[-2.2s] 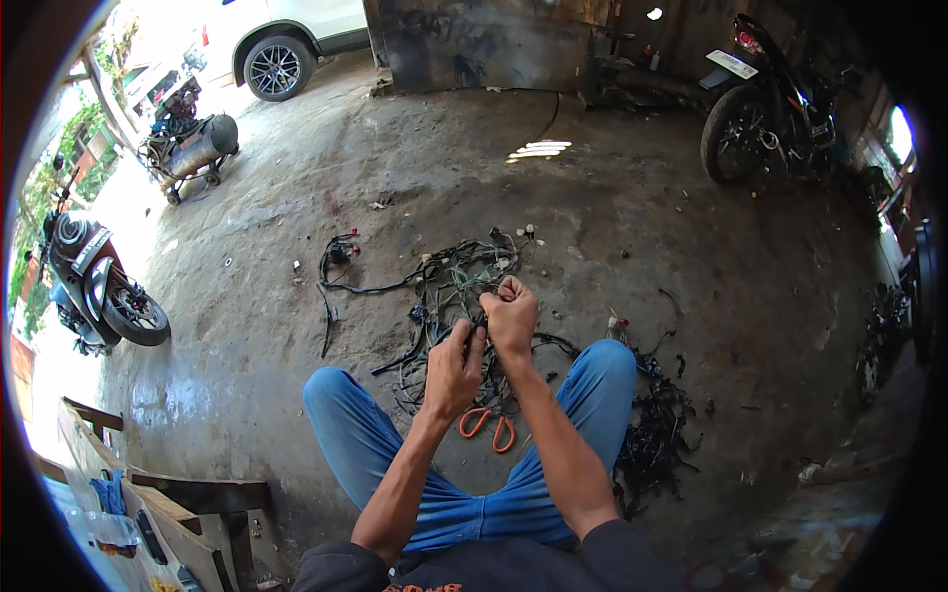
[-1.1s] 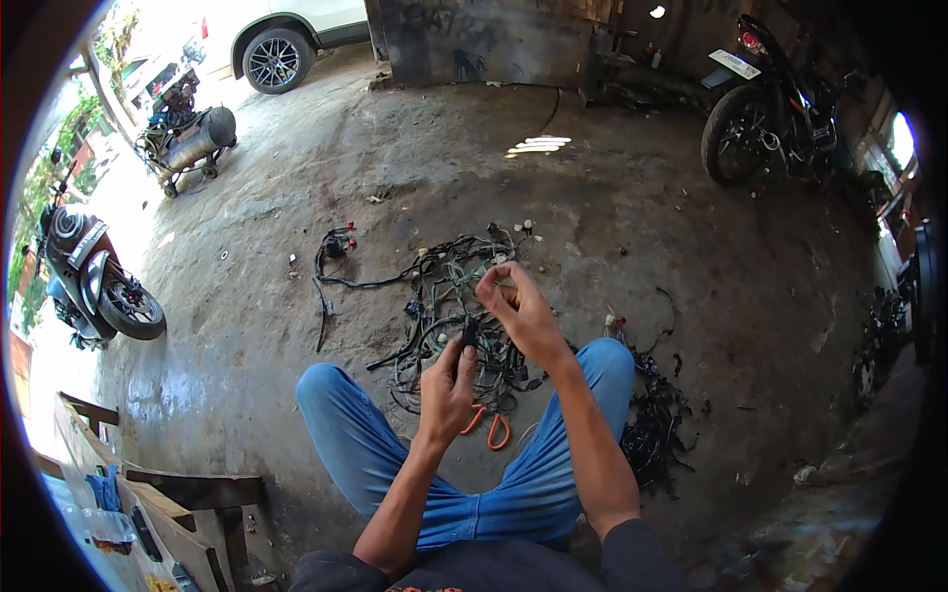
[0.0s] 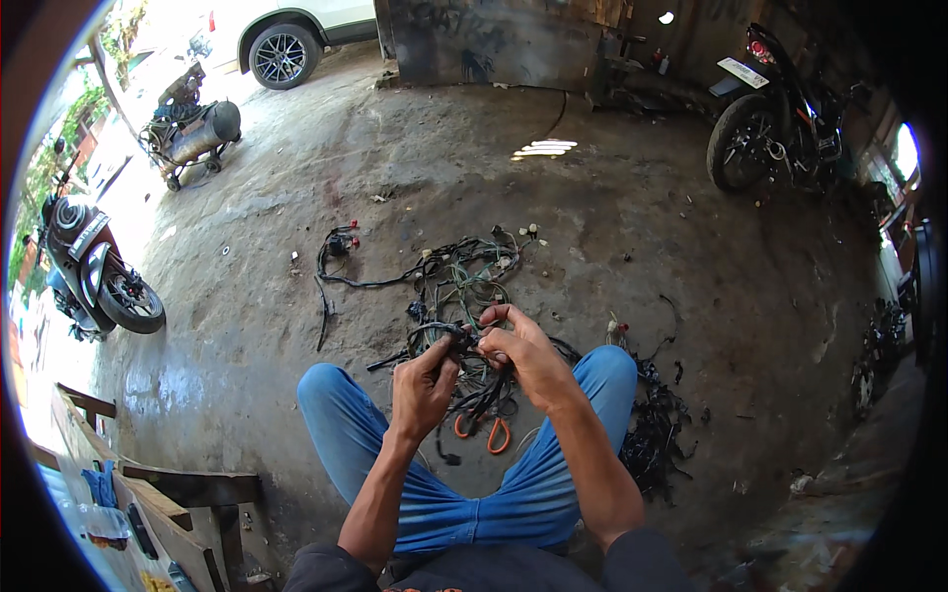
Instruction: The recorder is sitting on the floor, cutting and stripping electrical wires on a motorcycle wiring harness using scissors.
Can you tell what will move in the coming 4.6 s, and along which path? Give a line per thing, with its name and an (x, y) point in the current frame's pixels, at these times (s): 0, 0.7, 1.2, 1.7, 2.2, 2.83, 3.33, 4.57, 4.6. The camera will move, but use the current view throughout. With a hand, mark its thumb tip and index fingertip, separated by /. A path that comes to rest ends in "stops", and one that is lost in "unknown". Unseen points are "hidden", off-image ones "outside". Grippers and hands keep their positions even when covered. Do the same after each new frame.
left hand: (448, 360)/(450, 335) (447, 394)/(460, 371) (444, 408)/(456, 394) (435, 413)/(446, 399) (463, 358)/(483, 382) (496, 368)/(497, 402) (484, 350)/(500, 354) (427, 293)/(449, 295) (427, 293)/(447, 293)
right hand: (483, 337)/(483, 322) (471, 352)/(501, 337) (477, 360)/(510, 342) (470, 363)/(490, 345) (475, 330)/(485, 326) (518, 245)/(523, 273) (530, 268)/(525, 257) (488, 350)/(477, 343) (485, 352)/(475, 345)

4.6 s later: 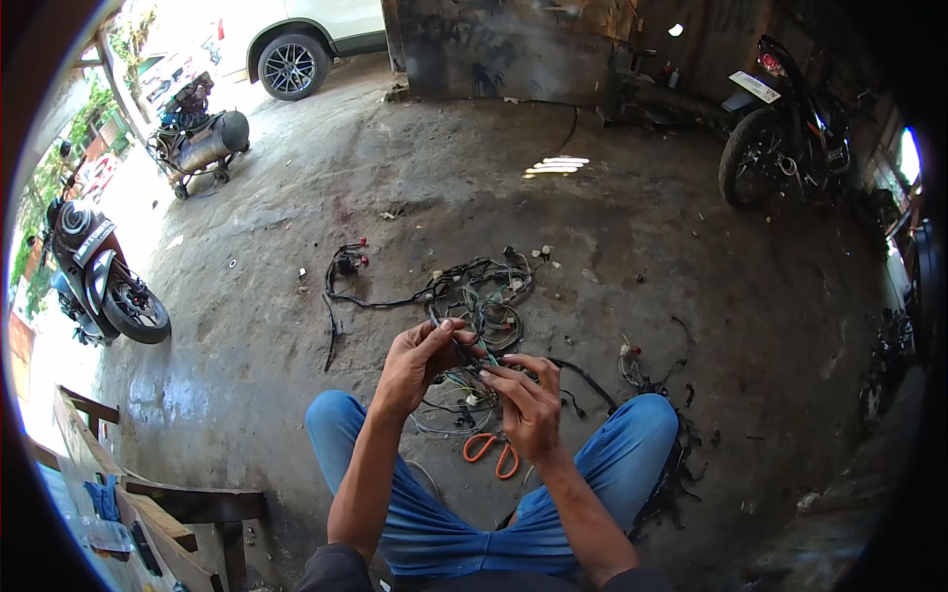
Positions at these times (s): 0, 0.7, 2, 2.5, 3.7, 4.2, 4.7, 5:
tangled motorcycle wiring harness: (474, 317) (464, 322) (472, 327) (480, 334) (472, 349) (469, 348) (482, 349) (480, 350)
orange-handled scissors: (496, 440) (496, 440) (496, 440) (496, 440) (480, 444) (480, 447) (525, 472) (522, 467)
left hand: (439, 324)/(460, 323) (463, 341)/(486, 330) (469, 349)/(477, 346) (457, 338)/(467, 349) (434, 340)/(431, 318) (427, 337)/(438, 318) (430, 346)/(435, 316) (450, 365)/(453, 330)
right hand: (498, 386)/(489, 379) (487, 355)/(488, 356) (477, 380)/(488, 380) (525, 362)/(532, 381) (481, 440)/(512, 431) (479, 444)/(495, 440) (574, 479)/(498, 475) (557, 464)/(498, 466)

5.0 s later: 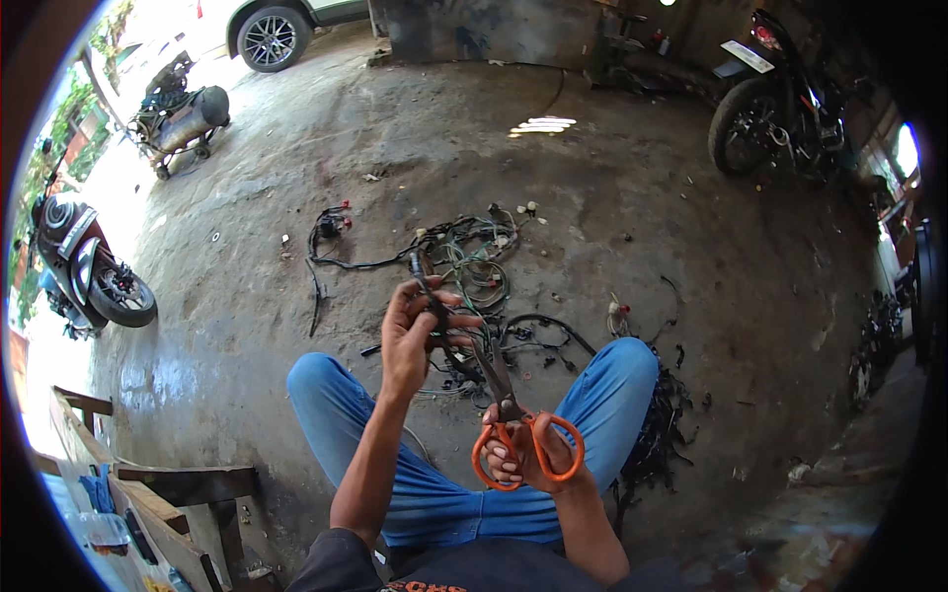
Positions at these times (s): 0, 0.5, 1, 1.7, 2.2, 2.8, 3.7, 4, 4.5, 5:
orange-handled scissors: (512, 414) (511, 416) (548, 391) (546, 355) (547, 349) (537, 354) (515, 422) (508, 421) (499, 416) (509, 419)
left hand: (436, 315)/(438, 279) (449, 327)/(451, 287) (459, 328)/(453, 287) (478, 343)/(464, 323) (478, 341)/(470, 318) (482, 336)/(476, 310) (449, 315)/(447, 282) (450, 319)/(451, 286) (451, 329)/(475, 326) (464, 337)/(487, 359)
right hand: (550, 417)/(487, 421) (553, 424)/(484, 426) (502, 416)/(525, 385) (504, 355)/(530, 341) (516, 349)/(530, 336) (508, 347)/(518, 344) (529, 426)/(491, 439) (514, 423)/(486, 441) (505, 422)/(478, 436) (506, 430)/(486, 434)

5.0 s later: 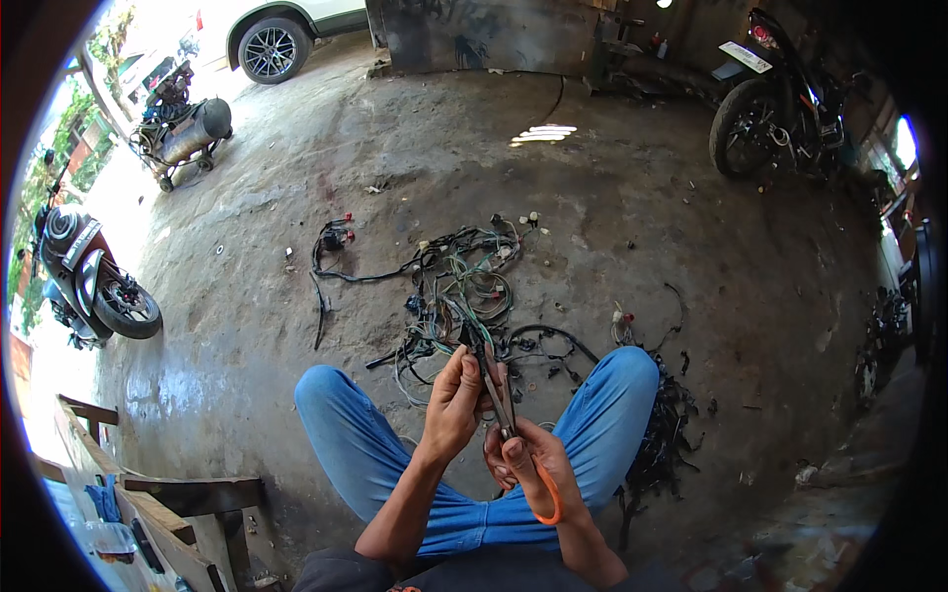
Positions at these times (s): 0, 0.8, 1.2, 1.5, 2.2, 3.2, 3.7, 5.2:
orange-handled scissors: (510, 434) (520, 432) (519, 434) (513, 432) (532, 441) (523, 434) (569, 409) (521, 423)
left hand: (466, 354)/(489, 374) (481, 362)/(504, 360) (492, 371)/(504, 371) (485, 369)/(506, 362) (502, 377)/(502, 390) (508, 377)/(530, 362) (476, 352)/(499, 336) (480, 349)/(508, 319)
right hand: (507, 444)/(488, 448) (518, 445)/(500, 458) (520, 447)/(501, 459) (516, 443)/(495, 452) (568, 425)/(511, 465) (528, 443)/(500, 449) (597, 411)/(536, 422) (524, 430)/(500, 444)

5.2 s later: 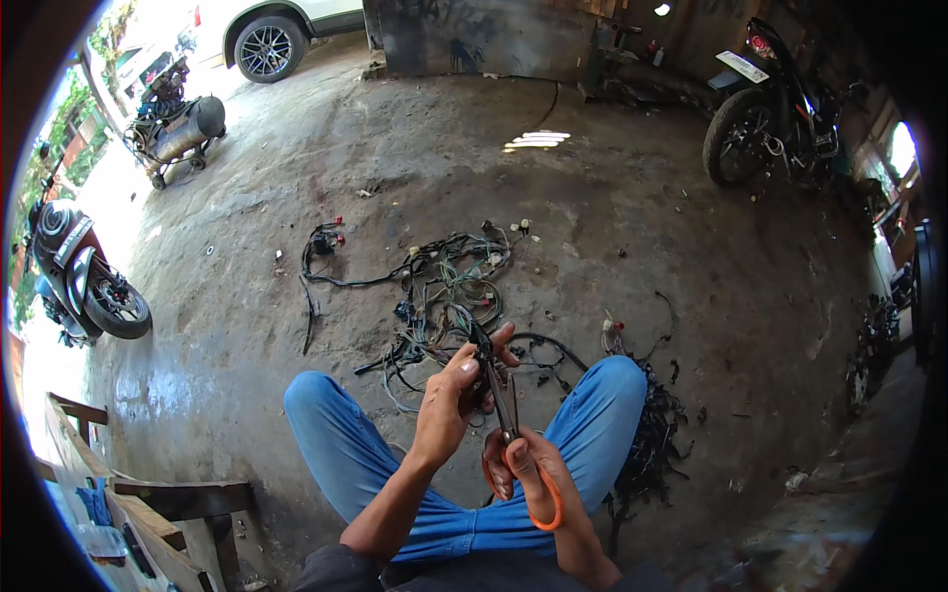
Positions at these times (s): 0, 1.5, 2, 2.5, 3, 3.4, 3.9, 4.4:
orange-handled scissors: (511, 437) (553, 445) (523, 445) (514, 446) (541, 427) (530, 443) (505, 441) (513, 432)
left hand: (469, 362)/(499, 330) (491, 394)/(511, 360) (491, 385)/(501, 345) (485, 381)/(500, 342) (505, 405)/(521, 374) (476, 373)/(491, 356) (468, 368)/(487, 364) (473, 377)/(492, 370)
right hand: (514, 445)/(489, 457) (593, 405)/(537, 473) (538, 450)/(504, 464) (514, 459)/(494, 461) (557, 423)/(523, 444) (545, 449)/(509, 457) (515, 440)/(485, 463) (518, 430)/(496, 455)

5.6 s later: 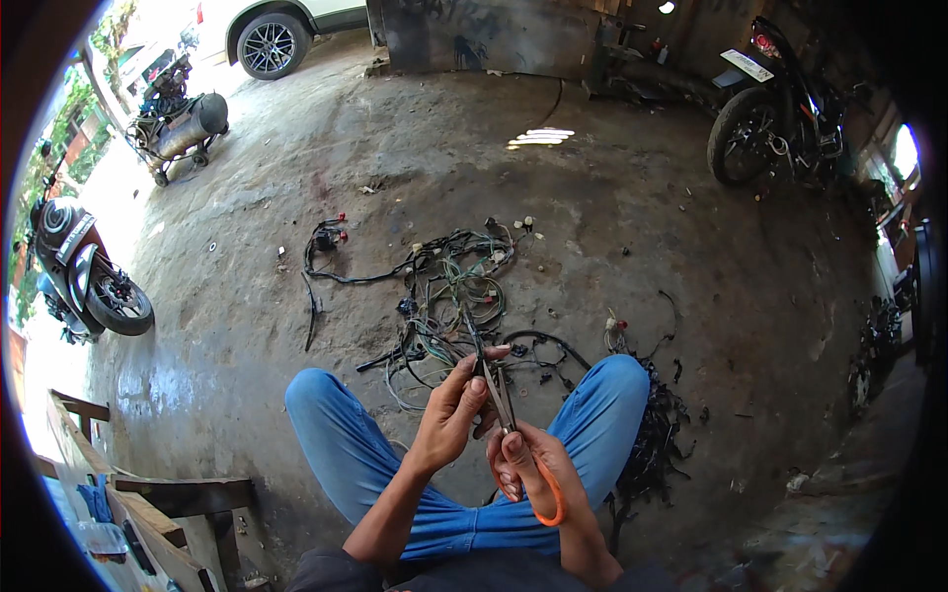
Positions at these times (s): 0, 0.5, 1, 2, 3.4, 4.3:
orange-handled scissors: (511, 435) (517, 433) (522, 441) (521, 435) (529, 441) (533, 426)
left hand: (482, 378)/(498, 348) (494, 390)/(503, 353) (495, 389)/(499, 348) (484, 402)/(497, 357) (527, 392)/(525, 344) (485, 350)/(534, 344)
right hand: (510, 436)/(493, 456) (517, 430)/(498, 455) (520, 438)/(503, 463) (523, 428)/(505, 458) (542, 429)/(510, 455) (551, 409)/(512, 444)

